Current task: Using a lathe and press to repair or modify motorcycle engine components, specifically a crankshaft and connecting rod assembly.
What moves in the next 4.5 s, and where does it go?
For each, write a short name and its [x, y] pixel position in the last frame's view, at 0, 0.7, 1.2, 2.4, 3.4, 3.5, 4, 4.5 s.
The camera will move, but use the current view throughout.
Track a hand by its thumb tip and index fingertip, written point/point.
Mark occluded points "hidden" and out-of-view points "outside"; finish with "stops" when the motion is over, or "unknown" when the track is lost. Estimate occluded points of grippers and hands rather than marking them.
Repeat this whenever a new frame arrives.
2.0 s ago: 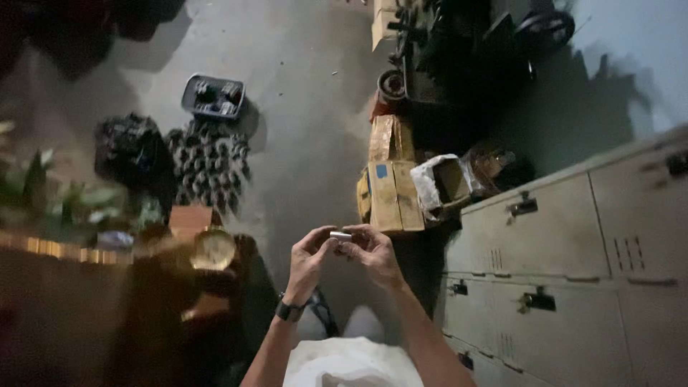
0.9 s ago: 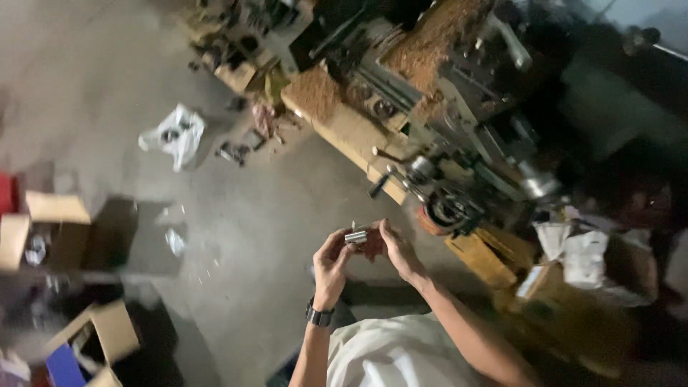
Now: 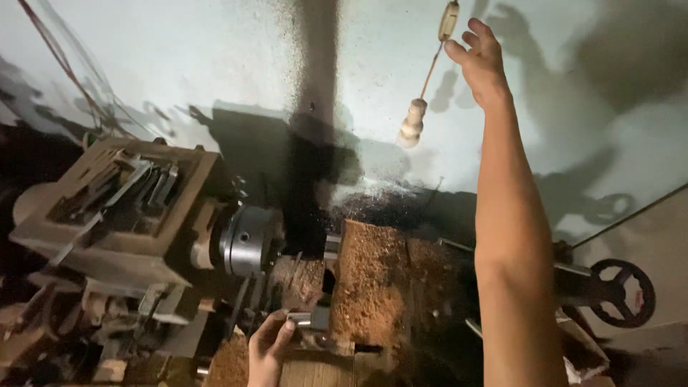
small shiny steel pin: [299, 318] [287, 308] [284, 326] [316, 276] [298, 251] [294, 247] [284, 241] hidden
T-handle chuck key: hidden [246, 309] [246, 309] [229, 230] [252, 201] [252, 202] [254, 200] [247, 202]
left hand: [291, 319]/[291, 315] [286, 317]/[289, 309] [265, 330]/[252, 327] [239, 227]/[227, 228] [255, 194]/[246, 193] [256, 195]/[248, 193] [259, 196]/[248, 191] [305, 211]/[303, 205]
right hand: [447, 48]/[472, 20] [295, 310]/[294, 301] [291, 330]/[288, 330] [328, 280]/[323, 279] [305, 254]/[301, 251] [300, 250]/[297, 247] [290, 245]/[289, 243] [291, 243]/[294, 235]

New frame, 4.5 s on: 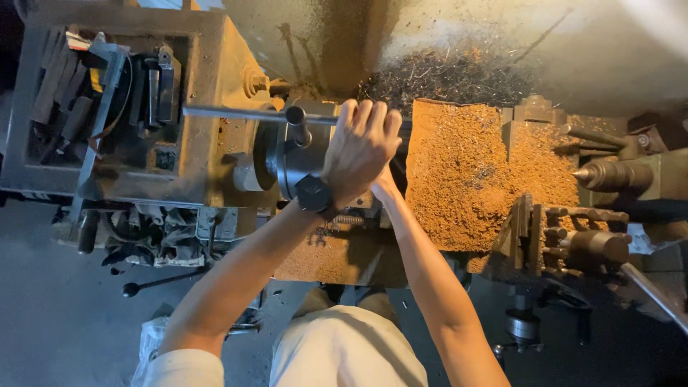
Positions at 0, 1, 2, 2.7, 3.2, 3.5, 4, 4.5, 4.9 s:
T-handle chuck key: [294, 116] [285, 120] [310, 206] [308, 219] stops
strip of emery cloth: [126, 95] [126, 95] [126, 95] [126, 95] [136, 103] [329, 210] [394, 211] [369, 162] [364, 162]
small lathe switch lever: [212, 234] [212, 234] [212, 234] [212, 234] [204, 235] [218, 225] [226, 229] stops
left hand: [385, 123]/[382, 112] [288, 92]/[298, 77] [316, 213]/[312, 214] [296, 252]/[296, 247] [215, 237]/[206, 238] [236, 233]/[231, 241] [394, 263]/[402, 269] [374, 178]/[382, 173] [373, 168]/[379, 169]
right hand: [354, 151]/[355, 137] [301, 156]/[304, 89] [368, 242]/[365, 237] [204, 166]/[202, 158] [156, 168]/[139, 156] [343, 243]/[332, 238] [401, 209]/[412, 200] [370, 168]/[370, 144] [362, 163]/[362, 146]

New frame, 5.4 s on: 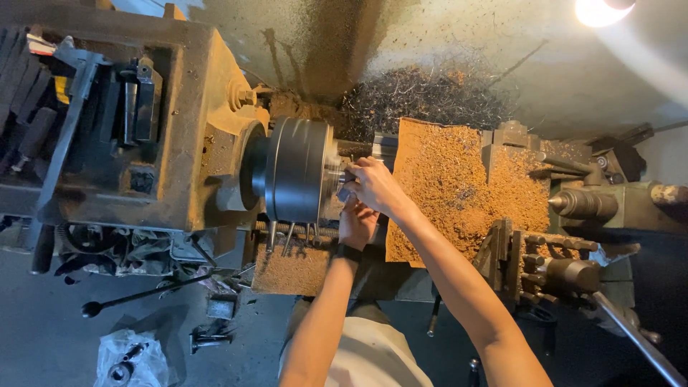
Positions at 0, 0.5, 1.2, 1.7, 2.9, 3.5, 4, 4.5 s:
T-handle chuck key: [288, 239] [288, 239] [288, 239] [288, 239] [288, 239] [296, 223] [257, 278] [255, 83]
strip of emery cloth: [347, 185] [350, 181] [350, 175] [352, 173] [86, 120] [92, 122] stops
small lathe switch lever: [201, 249] [201, 249] [185, 250] stops
left hand: [354, 191]/[361, 191] [364, 220]/[370, 221] [213, 250]/[189, 252] [265, 275]/[264, 262] [12, 152]/outside [304, 232]/[292, 236] [263, 283]/[249, 281] [256, 51]/[244, 72]
right hand: [346, 187]/[347, 169] [350, 186]/[345, 169] [352, 182]/[349, 172] [352, 183]/[350, 176] [272, 296]/[269, 277] [310, 285]/[312, 274] [337, 260]/[333, 250] [326, 268]/[323, 257]

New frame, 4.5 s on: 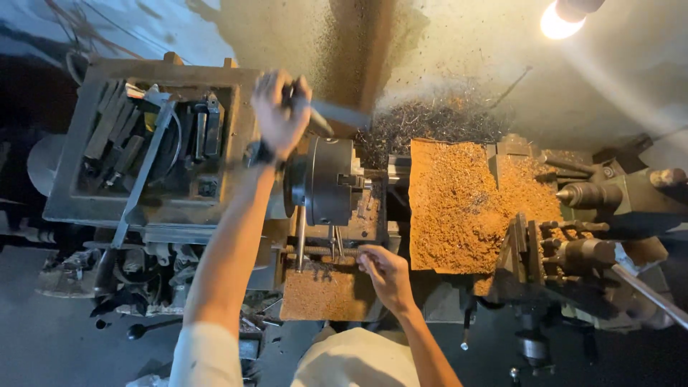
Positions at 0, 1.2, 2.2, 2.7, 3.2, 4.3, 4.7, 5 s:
small shiny steel pin: [374, 174] hidden [389, 196] [372, 185] [361, 183] stops
T-handle chuck key: [301, 103] [317, 176] [336, 179] [334, 172] [344, 167] [359, 240] [313, 258] [323, 244]
left hand: [302, 79]/[293, 95] [342, 165]/[309, 145] [339, 164]/[326, 178] [339, 158]/[328, 171] [351, 159]/[336, 167] [348, 232]/[333, 226] [318, 261]/[315, 258] [328, 245]/[327, 246]
right hand: [362, 259]/[358, 250] [434, 87]/[440, 65] [396, 189]/[389, 192] [378, 186]/[376, 180] [367, 181]/[365, 178] [362, 269]/[358, 267] [370, 296]/[374, 281] [372, 298]/[374, 284]

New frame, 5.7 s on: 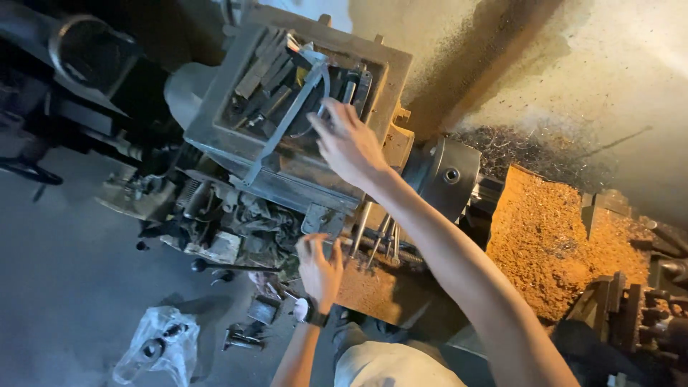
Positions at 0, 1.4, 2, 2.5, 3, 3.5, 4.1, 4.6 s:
strip of emery cloth: [325, 95] [491, 229] [461, 205] [456, 203] [457, 205] [457, 206] [456, 206] [485, 256]
left hand: [337, 239]/[325, 237] [486, 257]/[490, 252] [463, 209]/[467, 208] [458, 212]/[459, 208] [462, 211]/[460, 207] [464, 212]/[460, 208] [463, 212]/[461, 210] [478, 273]/[481, 264]
right hand: [321, 143]/[311, 116] [500, 243]/[495, 241] [475, 202]/[480, 182] [469, 202]/[469, 187] [472, 202]/[471, 187] [478, 202]/[473, 187] [474, 202]/[471, 189] [493, 268]/[494, 261]

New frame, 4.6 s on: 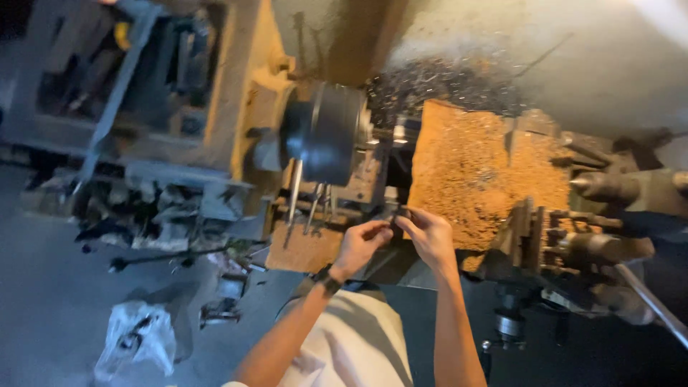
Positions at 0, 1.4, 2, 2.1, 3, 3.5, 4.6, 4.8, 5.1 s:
small shiny steel pin: [371, 141] [371, 141] [371, 141] [371, 141] [371, 141] [371, 141] [364, 141] [395, 151] [372, 214]
T-handle chuck key: [313, 210] [313, 210] [313, 210] [313, 211] [314, 49] [360, 22] [350, 106] [332, 211] [305, 207]
strip of emery cloth: [392, 210] [128, 46] hidden hidden [144, 59] stops
left hand: [385, 229]/[389, 219] [150, 44]/[132, 38] [321, 221]/[300, 216] [325, 210]/[316, 217] [319, 21]/[305, 32] [382, 25]/[338, 22] [340, 117]/[323, 119] [313, 232]/[318, 210] [311, 221]/[309, 217]
right hand: [400, 221]/[403, 213] [284, 264]/[286, 248] [348, 251]/[348, 246] [356, 247]/[356, 241] [366, 243]/[361, 237] [406, 250]/[402, 243] [369, 145]/[367, 136] [397, 152]/[393, 153] [372, 213]/[370, 215]

